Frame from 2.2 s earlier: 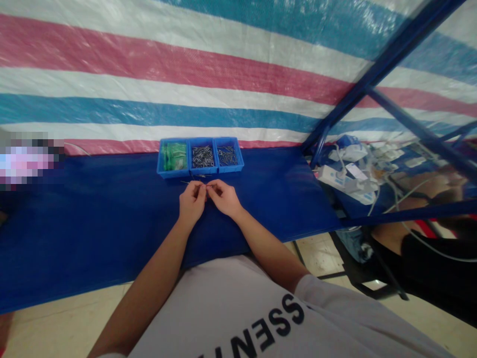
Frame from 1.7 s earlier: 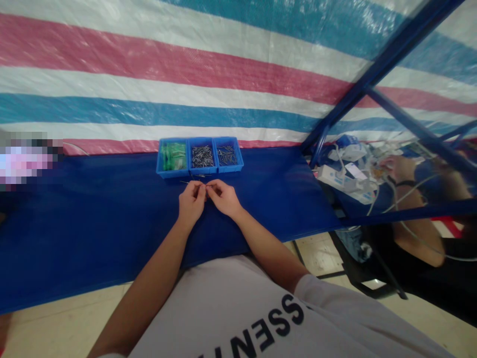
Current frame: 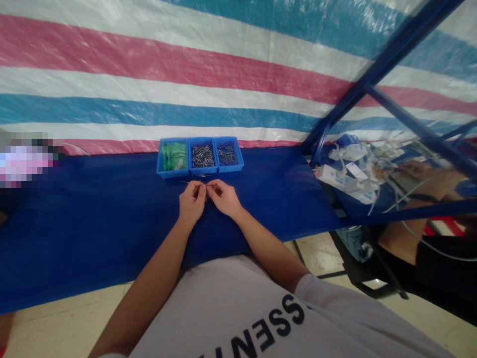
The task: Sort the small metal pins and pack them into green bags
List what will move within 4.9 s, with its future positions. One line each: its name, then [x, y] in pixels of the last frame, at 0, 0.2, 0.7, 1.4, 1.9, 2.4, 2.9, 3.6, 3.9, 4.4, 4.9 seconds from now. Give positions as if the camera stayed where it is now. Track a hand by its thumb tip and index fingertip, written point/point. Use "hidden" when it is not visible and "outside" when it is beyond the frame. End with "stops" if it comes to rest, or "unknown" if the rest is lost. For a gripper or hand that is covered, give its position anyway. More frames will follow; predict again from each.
left hand: [205, 186]/[204, 188] [205, 186]/[204, 188] [204, 186]/[204, 188] [205, 186]/[205, 186] [204, 185]/[206, 199] [203, 185]/[206, 188] [202, 184]/[204, 193] [199, 184]/[202, 188] [203, 185]/[201, 182] [201, 184]/[201, 185] [201, 184]/[202, 186]

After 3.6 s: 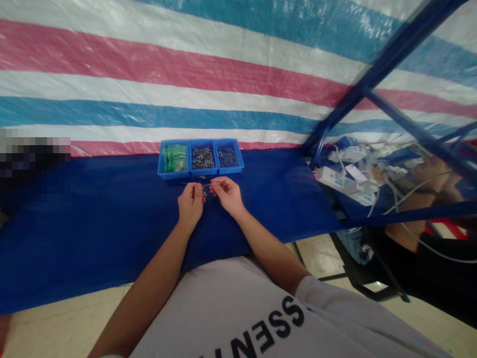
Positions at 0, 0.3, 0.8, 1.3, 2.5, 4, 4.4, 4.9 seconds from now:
right hand: [211, 181]/[211, 182] [211, 182]/[211, 182] [211, 182]/[211, 182] [211, 183]/[211, 182] [211, 186]/[205, 182] [209, 189]/[203, 186] [211, 188]/[210, 189] [213, 187]/[212, 188]

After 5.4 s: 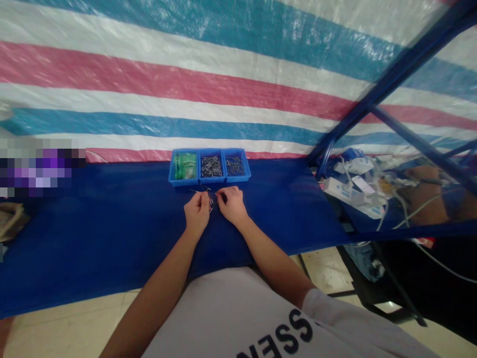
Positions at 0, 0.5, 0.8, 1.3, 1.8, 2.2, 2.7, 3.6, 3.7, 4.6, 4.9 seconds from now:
left hand: [206, 193]/[209, 204] [215, 196]/[213, 193] [214, 196]/[212, 193] [208, 193]/[210, 197] [207, 193]/[209, 204] [207, 192]/[208, 202] [211, 194]/[211, 201] [213, 194]/[213, 201] [216, 195]/[214, 194] [212, 195]/[212, 206] [215, 196]/[214, 195]
right hand: [218, 195]/[216, 195] [222, 188]/[221, 188] [222, 187]/[222, 188] [218, 192]/[218, 195] [218, 193]/[216, 199] [216, 195]/[214, 199] [217, 193]/[215, 200] [218, 191]/[219, 204] [219, 190]/[220, 203] [217, 192]/[219, 205] [220, 188]/[222, 203]

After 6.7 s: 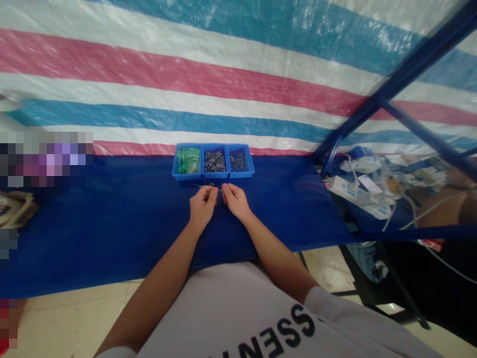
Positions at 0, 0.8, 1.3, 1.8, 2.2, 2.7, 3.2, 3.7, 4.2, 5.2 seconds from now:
small metal pin: [220, 190] [218, 188] [216, 174] [225, 194] [226, 193] [219, 190] [217, 192] stops
left hand: [216, 189]/[217, 192] [214, 188]/[214, 200] [195, 182]/[200, 190] [196, 185]/[199, 194] [203, 189]/[202, 200] [209, 193]/[213, 191] [211, 194]/[214, 193] stops
right hand: [223, 182]/[225, 197] [221, 185]/[222, 195] [221, 168]/[220, 178] [229, 188]/[228, 187] [231, 194]/[230, 195] [226, 191]/[223, 191] [223, 193]/[219, 192] stops

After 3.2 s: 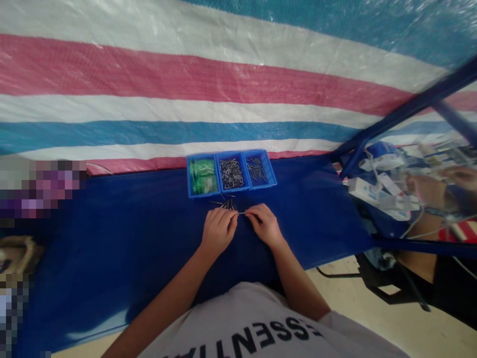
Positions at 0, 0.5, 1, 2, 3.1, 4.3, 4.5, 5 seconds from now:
small metal pin: [241, 214] [242, 215] [242, 215] [244, 217] [244, 213] [241, 189] [242, 196] [241, 194]
left hand: [235, 218]/[238, 215] [235, 216]/[236, 215] [235, 216]/[237, 215] [238, 217]/[241, 216] [240, 217]/[241, 215] [236, 189]/[236, 192] [237, 195]/[235, 199] [236, 195]/[235, 197]
right hand: [248, 215]/[243, 214] [249, 213]/[245, 214] [249, 214]/[245, 214] [249, 215]/[244, 214] [251, 213]/[245, 212] [248, 189]/[244, 187] [249, 193]/[245, 192] [247, 193]/[244, 191]

